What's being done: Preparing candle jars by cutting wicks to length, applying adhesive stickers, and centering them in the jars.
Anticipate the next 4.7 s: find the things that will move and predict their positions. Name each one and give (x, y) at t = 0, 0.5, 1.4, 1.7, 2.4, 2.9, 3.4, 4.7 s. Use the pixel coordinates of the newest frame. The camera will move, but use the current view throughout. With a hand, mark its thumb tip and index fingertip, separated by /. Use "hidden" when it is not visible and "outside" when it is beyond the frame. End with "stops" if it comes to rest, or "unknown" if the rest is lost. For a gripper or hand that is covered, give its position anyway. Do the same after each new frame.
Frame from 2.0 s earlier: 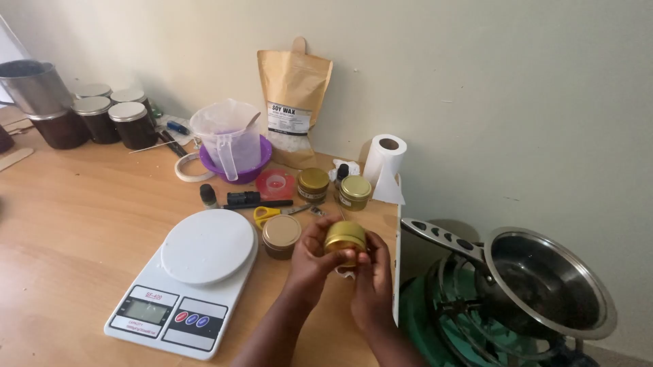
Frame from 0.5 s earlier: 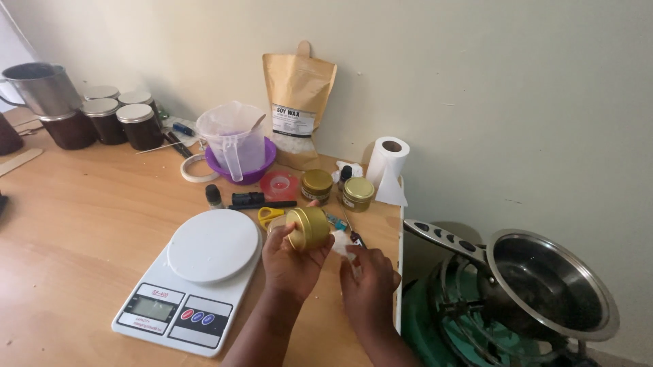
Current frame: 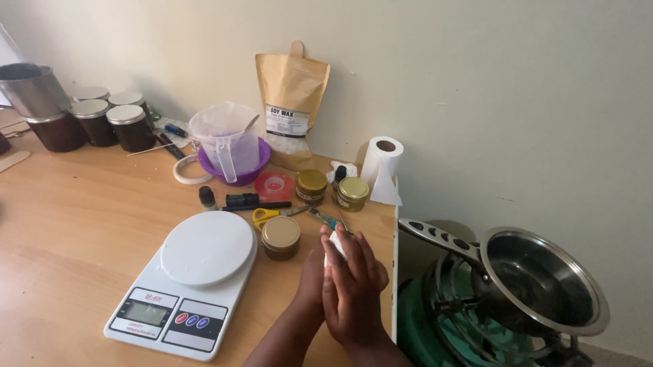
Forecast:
gold metal tin: (322, 246) (338, 263) (333, 264) (336, 263) (300, 247) (272, 234) (266, 222) (336, 270)
crumpled white paper towel: (335, 246) (339, 237) (344, 253) (355, 256) (321, 242) (354, 243) (309, 277) (269, 322)
left hand: (351, 252)/(344, 256) (304, 222)/(352, 229) (295, 222)/(356, 234) (305, 221)/(357, 242) (312, 228)/(344, 224) (236, 212)/(263, 211) (248, 218)/(264, 203) (313, 225)/(334, 254)
right hand: (331, 273)/(325, 239) (352, 233)/(328, 224) (356, 238)/(330, 229) (345, 258)/(346, 231) (326, 252)/(321, 223) (368, 236)/(358, 248) (311, 318)/(299, 281) (320, 286)/(347, 246)

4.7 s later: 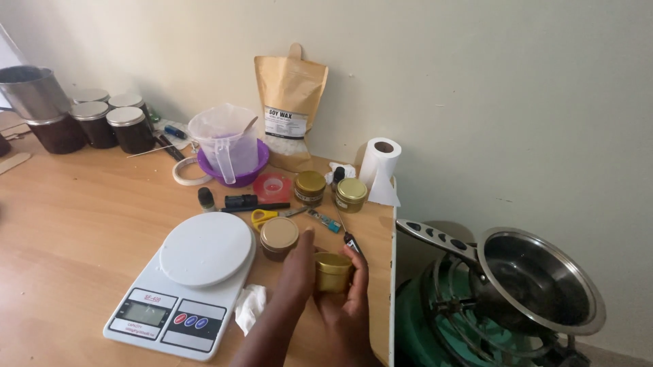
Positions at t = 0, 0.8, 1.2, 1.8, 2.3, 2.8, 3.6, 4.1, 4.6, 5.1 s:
gold metal tin: (333, 273) (332, 264) (327, 263) (330, 266) (332, 264) (336, 265) (324, 267) (327, 259) stops
rose-gold metal tin: (279, 238) (279, 238) (290, 234) (300, 237) (291, 221) (299, 236) (303, 221) stops
left hand: (309, 229)/(330, 257) (328, 277)/(333, 262) (283, 247)/(285, 211) (283, 217)/(293, 218) (300, 230)/(287, 215) (288, 246)/(291, 229) (291, 252)/(298, 221) (285, 224)/(296, 214) (357, 259)/(360, 294) (386, 278)/(362, 298)
right hand: (316, 289)/(343, 249) (334, 281)/(345, 246) (334, 282)/(338, 248) (334, 279)/(340, 248) (336, 279)/(343, 247) (334, 280)/(351, 243) (314, 302)/(324, 270) (318, 301)/(323, 258) (347, 275)/(347, 271) (343, 288)/(345, 278)

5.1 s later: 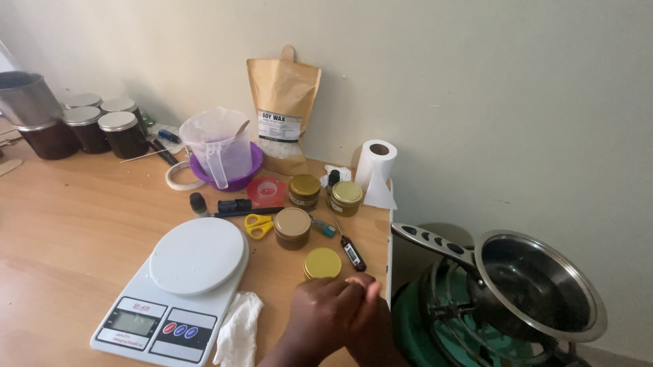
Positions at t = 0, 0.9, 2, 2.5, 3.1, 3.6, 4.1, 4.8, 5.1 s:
white tape roll: (184, 176) (184, 176) (174, 175) (147, 174) (316, 227) (332, 249) (323, 251) (311, 247) (297, 245)
left hand: (378, 286)/(353, 307) (157, 197)/(160, 194) (156, 183)/(161, 184) (122, 196)/(125, 193) (299, 256)/(307, 247) (315, 279)/(323, 267) (312, 273)/(322, 269) (315, 273)/(323, 260) (312, 276)/(314, 276)
right hand: (337, 294)/(339, 284) (306, 284)/(295, 261) (305, 289)/(292, 266) (307, 281)/(301, 257) (322, 271)/(343, 237) (316, 275)/(348, 240) (320, 282)/(346, 239) (328, 275)/(337, 249) (317, 276)/(321, 264)

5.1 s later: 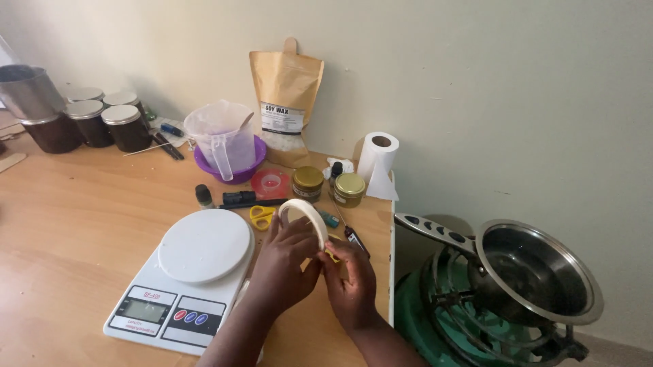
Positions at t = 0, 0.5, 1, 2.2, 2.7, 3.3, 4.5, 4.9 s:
white tape roll: (303, 227) (298, 228) (300, 235) (298, 237) (299, 238) (293, 240) (297, 256) (289, 252)
left hand: (318, 257)/(319, 257) (316, 256)/(302, 265) (311, 263)/(297, 271) (311, 262)/(296, 272) (303, 268)/(290, 274) (306, 262)/(295, 274) (311, 275)/(271, 281) (298, 240)/(291, 253)
right hand: (322, 257)/(327, 245) (321, 256)/(324, 246) (323, 257)/(325, 258) (323, 256)/(324, 257) (332, 257)/(332, 263) (319, 258)/(321, 248) (317, 243)/(318, 246) (290, 219)/(290, 222)

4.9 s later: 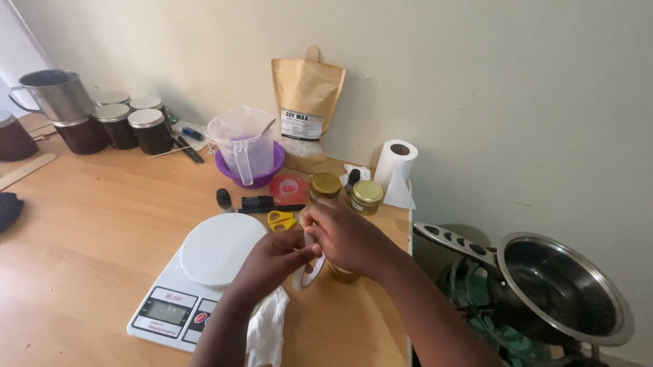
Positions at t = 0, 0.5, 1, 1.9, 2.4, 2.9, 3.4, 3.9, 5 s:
white tape roll: (311, 262) (286, 253) (291, 254) (315, 249) (324, 246) (322, 246) (326, 249) (320, 264) (328, 273)
yellow-handled scissors: (284, 220) (284, 220) (268, 214) (356, 255) (339, 280) (333, 276) (336, 277) (384, 286) (380, 265)
left hand: (320, 249)/(313, 263) (297, 226)/(306, 236) (297, 223)/(309, 233) (305, 222)/(326, 228) (325, 233)/(331, 237) (328, 232)/(330, 231) (334, 234)/(336, 232) (327, 236)/(334, 243) (335, 240)/(342, 246)
right hand: (313, 228)/(313, 232) (285, 210)/(282, 207) (274, 214)/(264, 210) (380, 261)/(373, 250) (357, 279)/(359, 266) (337, 295)/(348, 280) (331, 297)/(349, 261) (390, 325)/(385, 271) (404, 276)/(367, 250)

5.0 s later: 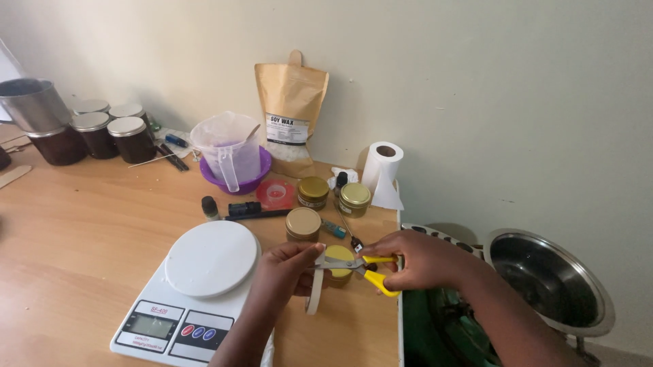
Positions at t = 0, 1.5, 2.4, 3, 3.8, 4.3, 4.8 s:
white tape roll: (315, 280) (311, 277) (319, 271) (320, 272) (319, 270) stops
yellow-handled scissors: (367, 269) (361, 265) (345, 353) (348, 348) stops
left hand: (321, 246)/(329, 252) (314, 241)/(320, 246) (313, 236)/(317, 239) (331, 266)/(320, 240) (328, 258)/(320, 239) stops
right hand: (391, 280)/(354, 254) (379, 272)/(352, 248) (355, 361)/(352, 360) (336, 273)/(335, 262) (367, 287)/(358, 280) (372, 296)/(363, 296) (354, 180)/(365, 165)

